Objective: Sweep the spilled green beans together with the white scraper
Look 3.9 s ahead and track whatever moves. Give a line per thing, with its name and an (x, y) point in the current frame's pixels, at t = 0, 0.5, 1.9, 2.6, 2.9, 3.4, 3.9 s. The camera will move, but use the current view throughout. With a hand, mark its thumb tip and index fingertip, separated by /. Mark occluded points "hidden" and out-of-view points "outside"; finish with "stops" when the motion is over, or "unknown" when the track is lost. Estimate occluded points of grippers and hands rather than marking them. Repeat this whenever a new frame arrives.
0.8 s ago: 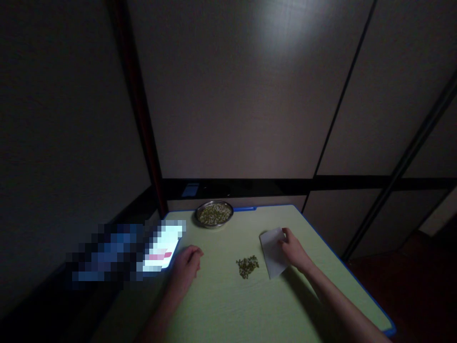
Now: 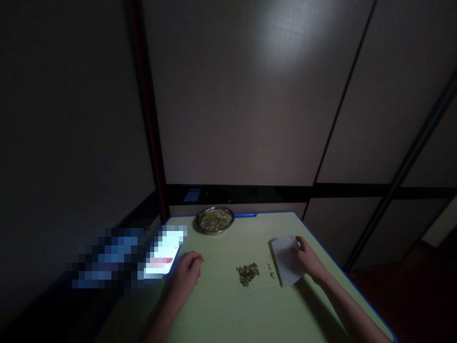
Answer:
white paper scraper: (288, 260) hidden (269, 247) (275, 250) (284, 249) stops

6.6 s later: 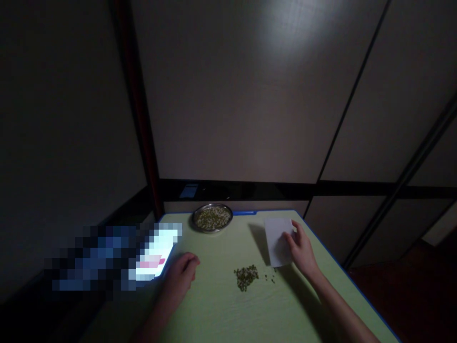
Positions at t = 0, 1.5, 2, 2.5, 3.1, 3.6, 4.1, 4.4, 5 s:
white paper scraper: (279, 242) (282, 247) (274, 246) (273, 248) (270, 247) (276, 255) (281, 254) (295, 242) (288, 253)
right hand: (286, 234)/(287, 223) (289, 240)/(291, 225) (283, 239)/(285, 224) (281, 239)/(282, 225) (278, 238)/(280, 224) (281, 245)/(287, 229) (291, 242)/(290, 227) (298, 236)/(292, 227) (284, 243)/(282, 235)

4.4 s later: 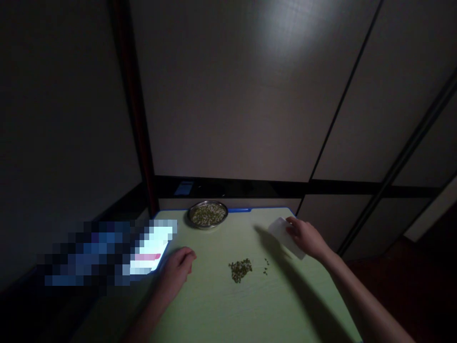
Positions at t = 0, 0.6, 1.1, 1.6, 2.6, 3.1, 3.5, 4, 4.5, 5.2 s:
white paper scraper: (287, 237) (280, 248) (276, 260) (273, 277) (273, 336) outside outside outside outside (283, 266)
few stray green beans: (266, 268) (266, 268) (266, 274) (265, 298) outside outside outside outside hidden hidden
right hand: (289, 232)/(285, 224) (277, 239)/(275, 232) (270, 247)/(274, 247) (264, 263)/(268, 261) (258, 316)/(266, 307) (255, 324)/(263, 313) (253, 323)/(262, 312) (252, 322)/(257, 312) (253, 325)/(259, 314) (282, 246)/(289, 250)

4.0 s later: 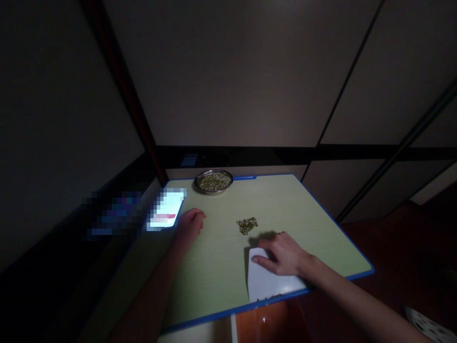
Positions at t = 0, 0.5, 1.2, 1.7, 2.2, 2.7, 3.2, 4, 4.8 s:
white paper scraper: (273, 275) (273, 277) (285, 221) (273, 210) (269, 206) (267, 212) (263, 213) (269, 207) (266, 207)
left hand: (204, 214)/(204, 219) (204, 215)/(205, 219) (203, 215)/(204, 219) (213, 209)/(214, 212) (218, 206)/(219, 208) (215, 207)/(214, 207) stops
right hand: (257, 261)/(261, 255) (258, 263)/(263, 257) (284, 205)/(291, 208) (271, 194)/(277, 198) (268, 191)/(273, 194) (268, 195)/(266, 194) (265, 199)/(263, 196) (270, 193)/(269, 189) (269, 195)/(268, 188)

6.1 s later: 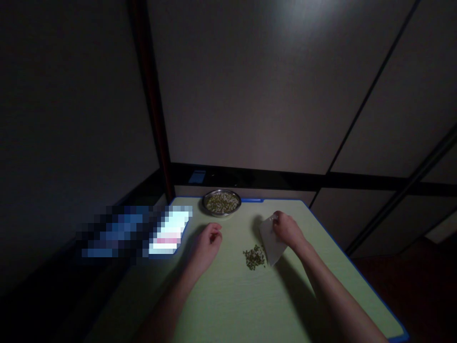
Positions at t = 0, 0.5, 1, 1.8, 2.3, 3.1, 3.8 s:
white paper scraper: (273, 240) (271, 240) (270, 241) (276, 236) (273, 240) (271, 242) (288, 235)
right hand: (277, 223)/(275, 221) (275, 224)/(273, 222) (274, 224)/(272, 222) (278, 220)/(275, 210) (277, 223)/(273, 212) (273, 225)/(269, 214) (290, 219)/(286, 211)

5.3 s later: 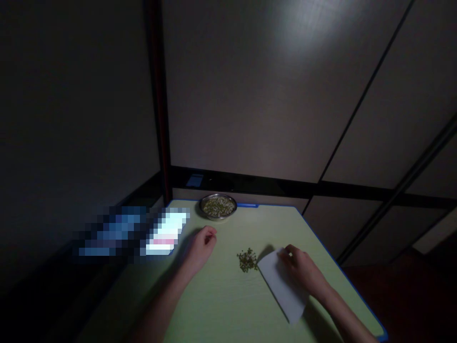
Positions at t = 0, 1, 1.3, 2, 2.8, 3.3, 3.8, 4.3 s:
white paper scraper: (284, 284) (281, 255) (284, 262) (284, 280) (271, 296) (256, 295) (246, 290) (245, 290)
left hand: (214, 237)/(217, 235) (213, 237)/(214, 235) (214, 236)/(215, 235) (214, 237)/(215, 234) (213, 237)/(215, 235) (218, 237)/(221, 235) (228, 256)/(229, 254) (231, 270)/(234, 270)
right hand: (285, 252)/(286, 257) (274, 234)/(281, 237) (278, 240)/(284, 244) (279, 252)/(286, 258) (269, 263)/(275, 270) (254, 262)/(261, 267) (245, 258)/(252, 262) (245, 259)/(252, 260)

